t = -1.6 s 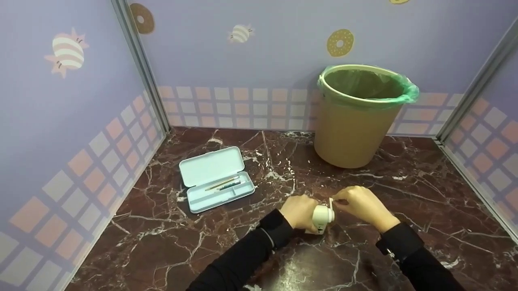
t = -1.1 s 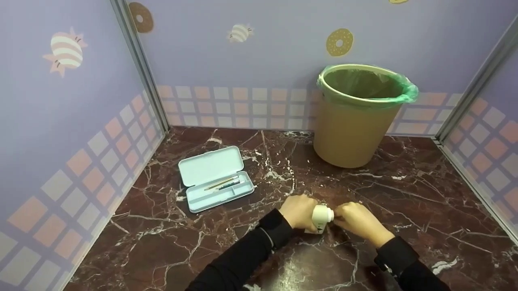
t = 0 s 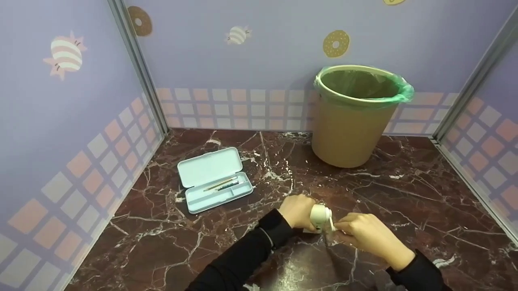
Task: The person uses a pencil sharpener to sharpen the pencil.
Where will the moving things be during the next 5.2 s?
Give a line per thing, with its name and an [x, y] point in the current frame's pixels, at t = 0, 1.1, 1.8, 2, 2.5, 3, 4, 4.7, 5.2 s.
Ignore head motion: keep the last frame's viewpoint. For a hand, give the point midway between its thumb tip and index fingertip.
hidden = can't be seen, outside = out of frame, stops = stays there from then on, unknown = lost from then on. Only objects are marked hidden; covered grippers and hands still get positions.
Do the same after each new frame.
cream hand-crank pencil sharpener: [320, 217] [319, 217] [320, 217] [320, 218] [319, 217] [320, 216] [328, 209] stops
left hand: [309, 218] [308, 217] [308, 217] [308, 218] [309, 217] [310, 217] [324, 211] [314, 200] [300, 201]
right hand: [331, 229] [329, 200] [332, 221] [331, 224] [328, 224] [328, 221] [327, 206] stops

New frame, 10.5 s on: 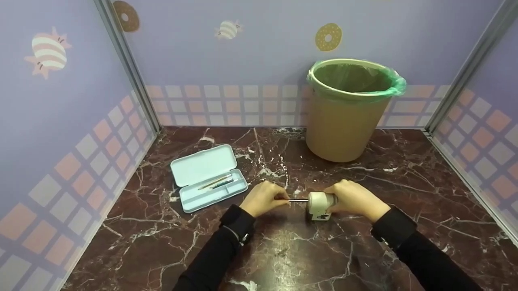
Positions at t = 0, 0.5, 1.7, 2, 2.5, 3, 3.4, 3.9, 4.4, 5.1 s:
dark pencil: [298, 200] [298, 200] [297, 200] [280, 199] [287, 194] [302, 182] [310, 179] [307, 174] stops
left hand: [286, 199] [285, 198] [282, 199] [269, 197] [272, 194] [291, 189] [302, 191] [302, 188] stops
right hand: [325, 203] [325, 203] [324, 203] [325, 203] [324, 203] [325, 203] [325, 202] [323, 199] [314, 178] [304, 178]

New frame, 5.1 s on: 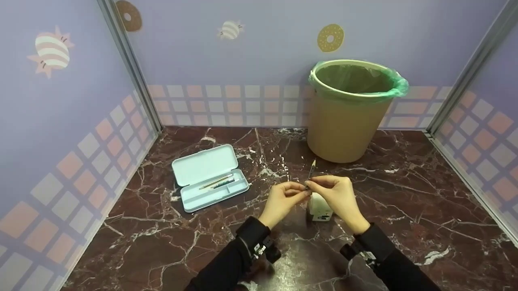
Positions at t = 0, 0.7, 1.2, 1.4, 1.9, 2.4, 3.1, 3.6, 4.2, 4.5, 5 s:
dark pencil: [310, 175] [293, 190] [291, 190] [289, 189] [276, 194] [257, 190] [232, 181] [224, 178] stops
left hand: [305, 188] [290, 187] [283, 190] [277, 189] [261, 194] [206, 191] [186, 195] stops
right hand: [305, 178] [300, 185] [296, 187] [298, 186] [289, 190] [268, 185] [249, 175] [239, 172] stops

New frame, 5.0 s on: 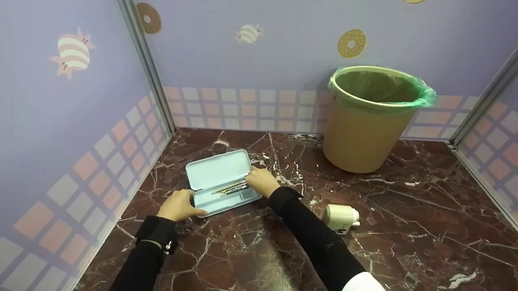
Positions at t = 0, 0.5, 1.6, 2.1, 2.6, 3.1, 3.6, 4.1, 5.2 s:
cream hand-crank pencil sharpener: [341, 218] [341, 218] [341, 218] [341, 218] [343, 221] [340, 216] [330, 209] [330, 207] [328, 222]
left hand: [200, 203] [201, 202] [237, 195] [280, 203] [294, 211] [301, 208] [317, 207] [316, 205] [313, 224]
right hand: [250, 179] [251, 180] [289, 187] [324, 202] [336, 213] [334, 208] [328, 199] [327, 199] [327, 209]

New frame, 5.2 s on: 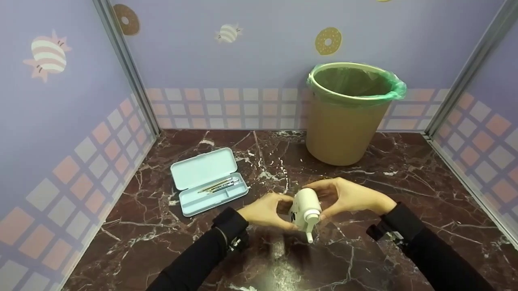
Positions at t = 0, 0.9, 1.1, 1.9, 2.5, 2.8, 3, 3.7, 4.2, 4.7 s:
cream hand-crank pencil sharpener: [305, 209] [304, 209] [303, 207] [304, 189] [300, 193] [296, 202] [296, 208] stops
right hand: [308, 200] [304, 199] [305, 197] [301, 180] [298, 187] [301, 196] [302, 204] [297, 212] stops

